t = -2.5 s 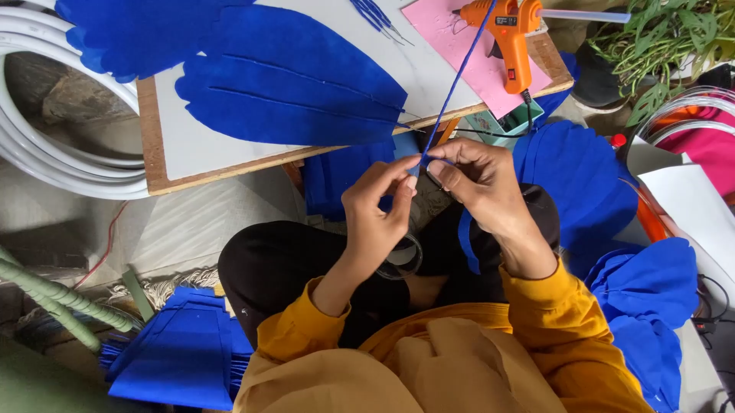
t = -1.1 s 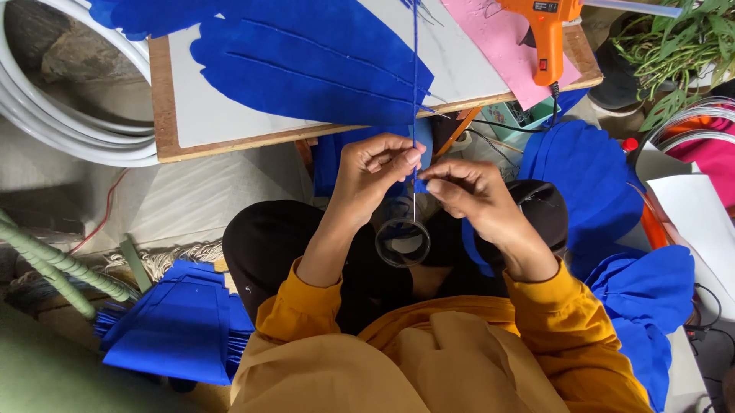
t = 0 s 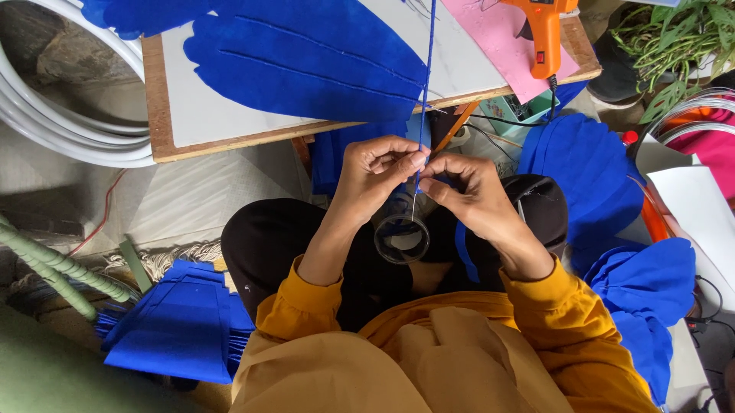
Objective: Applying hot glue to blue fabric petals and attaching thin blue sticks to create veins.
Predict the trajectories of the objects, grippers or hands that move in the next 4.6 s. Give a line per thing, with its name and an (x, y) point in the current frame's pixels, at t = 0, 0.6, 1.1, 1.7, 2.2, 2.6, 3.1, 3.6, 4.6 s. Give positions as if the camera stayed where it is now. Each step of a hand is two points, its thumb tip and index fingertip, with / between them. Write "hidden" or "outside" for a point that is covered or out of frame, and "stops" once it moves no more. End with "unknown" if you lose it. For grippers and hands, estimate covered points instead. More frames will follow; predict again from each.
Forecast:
thin blue-wrapped wire stick: (426, 92) (417, 91) (415, 92) (420, 94) (424, 97) (410, 95) (425, 88) (424, 93) (425, 97)
narrow blue fabric strip: (462, 243) (456, 243) (439, 183) (424, 176) (452, 216) (451, 213) (450, 173) (459, 217) (457, 219)
right hand: (423, 180)/(415, 180) (422, 181)/(414, 183) (497, 180)/(487, 189) (447, 162)/(416, 162) (426, 182)/(424, 187) (426, 173)/(424, 178) (427, 168)/(429, 167) (432, 170)/(424, 175) (428, 169)/(426, 173)

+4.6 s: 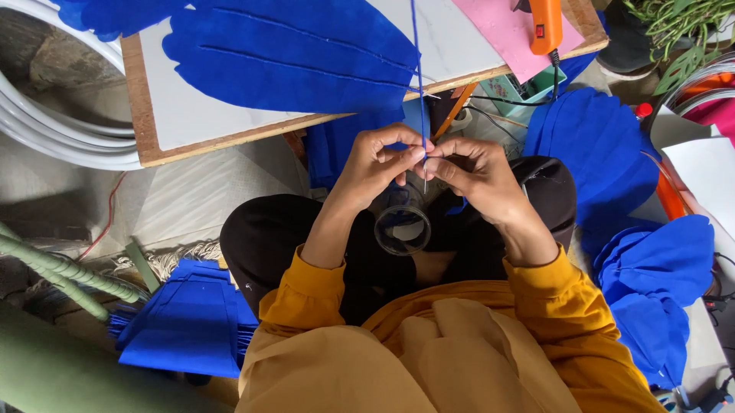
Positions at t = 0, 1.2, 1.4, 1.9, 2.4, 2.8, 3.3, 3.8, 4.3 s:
thin blue-wrapped wire stick: (419, 80) (421, 83) (421, 84) (431, 75) (441, 87) (427, 88) stops
narrow blue fabric strip: (457, 208) (465, 198) (462, 198) (452, 161) (456, 209) (468, 213) (453, 171) (465, 209) (444, 164)
right hand: (425, 157)/(423, 161) (434, 152)/(429, 153) (433, 152)/(429, 155) (434, 156)/(437, 154) (432, 168)/(432, 170) (439, 168)/(434, 166) (431, 167)/(435, 166) (435, 166)/(435, 166) (435, 160)/(437, 160)

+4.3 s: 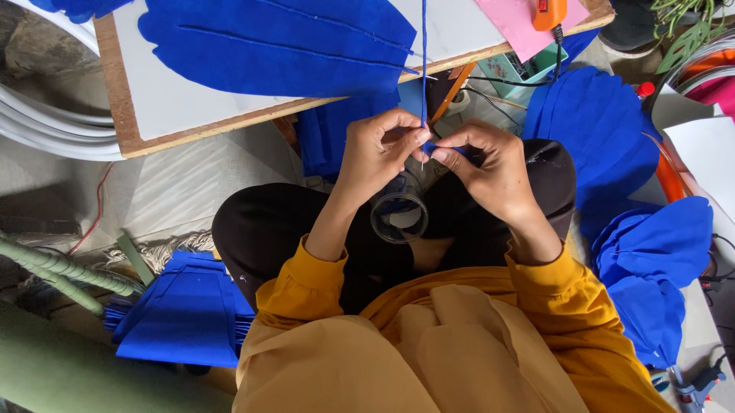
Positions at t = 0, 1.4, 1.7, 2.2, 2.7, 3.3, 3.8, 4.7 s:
thin blue-wrapped wire stick: (424, 69) (423, 80) (422, 68) (457, 80) (474, 89) (411, 58) outside (303, 31)
narrow blue fabric strip: (442, 149) (450, 149) (455, 154) (478, 177) (484, 186) hidden hidden hidden
black-handled scissors: hidden (522, 228) (478, 228) (491, 217) (504, 213) (553, 226) (553, 226) hidden
orange hot glue gun: (549, 11) (549, 11) (549, 11) (549, 11) (549, 11) (549, 11) outside (503, 126)
left hand: (425, 133)/(424, 129) (442, 134)/(438, 131) (444, 140)/(439, 136) (469, 158)/(464, 154) (483, 170)/(478, 163) (441, 125)/(433, 118) (378, 99)/(373, 97) (370, 90)/(369, 90)
right hand: (432, 146)/(434, 145) (505, 259)/(504, 222) (463, 260)/(462, 224) (461, 242)/(469, 207) (466, 238)/(478, 209) (552, 221)/(557, 228) outside (480, 143)/(482, 154)

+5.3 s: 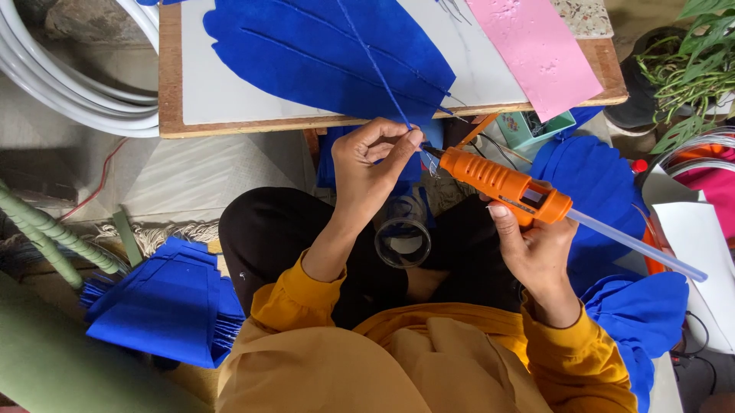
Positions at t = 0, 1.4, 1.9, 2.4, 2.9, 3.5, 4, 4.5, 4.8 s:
thin blue-wrapped wire stick: (374, 64) (374, 61) (375, 60) (375, 60) (375, 58) (397, 60) (368, 54) (384, 60) (401, 63)
orange hot glue gun: (514, 190) (521, 199) (518, 199) (521, 200) (528, 198) (657, 70) (576, 16) (579, 22) (579, 22)
left hand: (418, 133)/(416, 132) (419, 132)/(417, 128) (421, 131)/(419, 130) (422, 133)/(420, 131) (422, 133)/(421, 132) (438, 146)/(430, 141) (425, 140)/(418, 140) (428, 136)/(425, 136) (432, 141)/(432, 140)
right hand: (484, 201)/(500, 203) (499, 211)/(519, 206) (497, 212)/(518, 201) (501, 213)/(523, 196) (502, 207)/(503, 206) (645, 94)/(620, 68) (555, 42)/(573, 56) (456, 155)/(446, 151) (451, 154)/(446, 155)

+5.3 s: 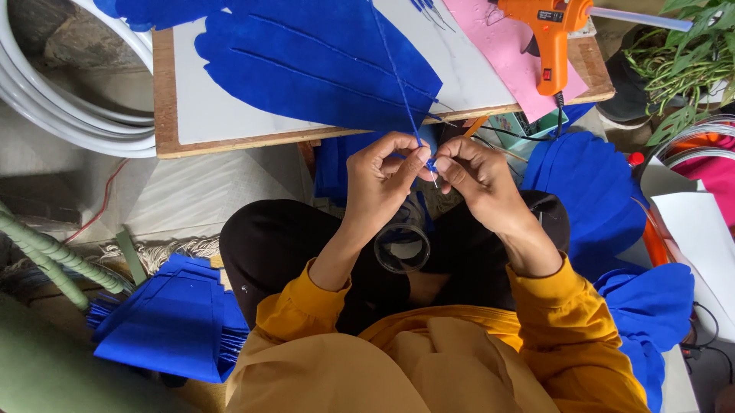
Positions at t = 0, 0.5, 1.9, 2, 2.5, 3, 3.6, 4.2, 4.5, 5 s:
thin blue-wrapped wire stick: (396, 73) (397, 77) (350, 65) (347, 67) (297, 68) (247, 97) (265, 132) (320, 96) (243, 104) (280, 136)
left hand: (426, 151)/(425, 153) (427, 152)/(426, 151) (422, 145)/(415, 149) (423, 146)/(415, 150) (413, 141)/(408, 145) (398, 134)/(397, 144) (408, 140)/(411, 143) (430, 151)/(423, 132) (420, 146)/(412, 144) (415, 149)/(415, 156)
right hand: (440, 156)/(434, 167) (453, 158)/(440, 165) (446, 167)/(438, 150) (442, 167)/(433, 151) (442, 175)/(422, 146) (428, 175)/(402, 146) (447, 133)/(431, 133) (437, 150)/(437, 150) (430, 141)/(442, 147) (433, 149)/(446, 150)

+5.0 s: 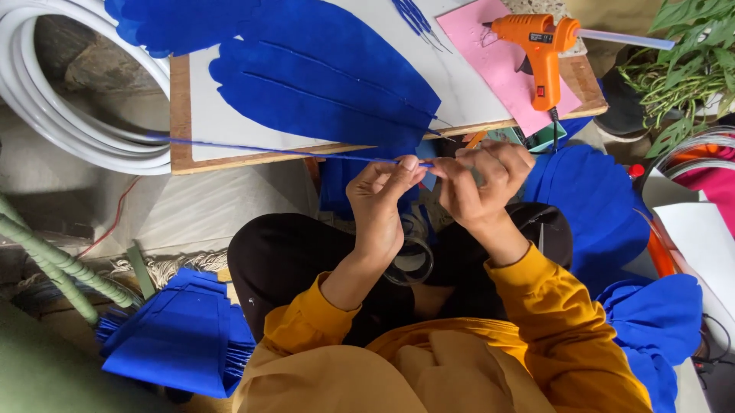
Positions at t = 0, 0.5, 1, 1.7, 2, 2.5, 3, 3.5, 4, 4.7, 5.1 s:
thin blue-wrapped wire stick: (281, 151) (263, 141) (272, 149) (231, 132) (302, 106) (331, 60) (348, 19) (347, 76) (347, 116) (381, 79) (353, 81)
blue fabric petal with veins: (326, 80) (326, 80) (326, 80) (326, 80) (326, 80) (326, 80) (326, 80) (326, 80) (326, 80) (311, 96) (313, 100)
left hand: (411, 163)/(411, 170) (396, 152)/(390, 161) (414, 161)/(407, 170) (359, 139)/(353, 150) (379, 141)/(370, 141) (386, 158)/(383, 146) (382, 146)/(375, 137) (337, 135)/(329, 90) (301, 130)/(297, 96) (351, 140)/(332, 114) (350, 152)/(335, 118)
right hand: (428, 162)/(441, 163) (459, 152)/(446, 139) (423, 160)/(427, 158) (469, 206)/(467, 218) (442, 195)/(438, 204) (403, 186)/(405, 178) (414, 168)/(409, 163) (460, 195)/(461, 190) (442, 211)/(442, 203) (439, 118)/(434, 112) (425, 137)/(426, 133)

